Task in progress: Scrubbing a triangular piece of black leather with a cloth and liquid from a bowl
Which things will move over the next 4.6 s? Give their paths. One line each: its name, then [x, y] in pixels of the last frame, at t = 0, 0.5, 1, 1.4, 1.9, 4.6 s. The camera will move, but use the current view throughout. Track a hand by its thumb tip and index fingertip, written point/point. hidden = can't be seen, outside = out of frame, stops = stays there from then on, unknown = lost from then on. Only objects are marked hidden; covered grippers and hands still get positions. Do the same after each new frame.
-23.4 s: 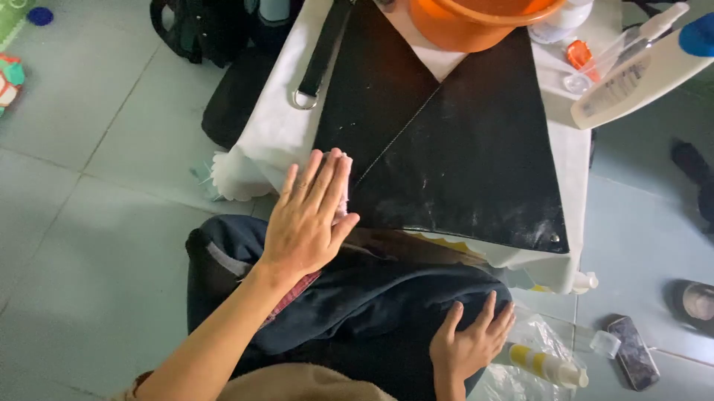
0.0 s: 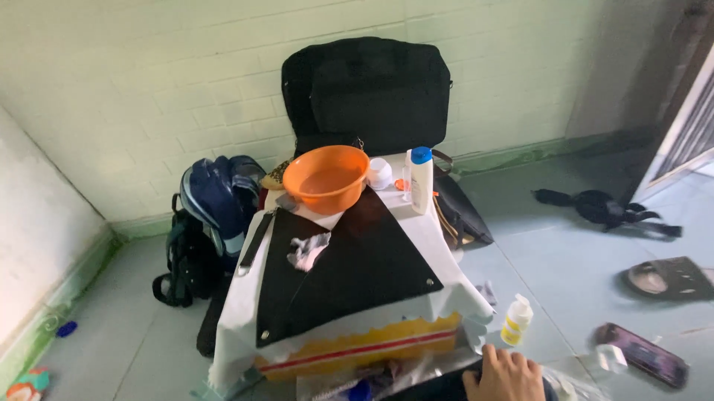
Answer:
small white bottle with yellow label: hidden hidden outside outside outside [606, 392]

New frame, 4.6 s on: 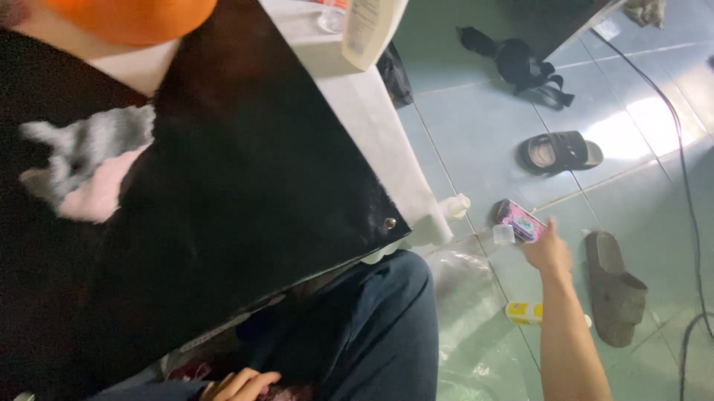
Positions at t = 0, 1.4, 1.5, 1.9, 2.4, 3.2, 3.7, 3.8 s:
grey and pink cloth: [91, 163] [252, 178] [159, 200] [47, 182] [325, 202] [233, 252] [260, 188] [232, 220]
left hand: [269, 390]/[280, 380] [214, 338]/[212, 335] outside outside outside outside outside outside
right hand: [528, 246]/[551, 219] [130, 280]/[170, 182] [53, 318]/[103, 204] outside [243, 262]/[296, 184] [202, 326]/[206, 240] [218, 248]/[219, 164] [204, 279]/[185, 187]

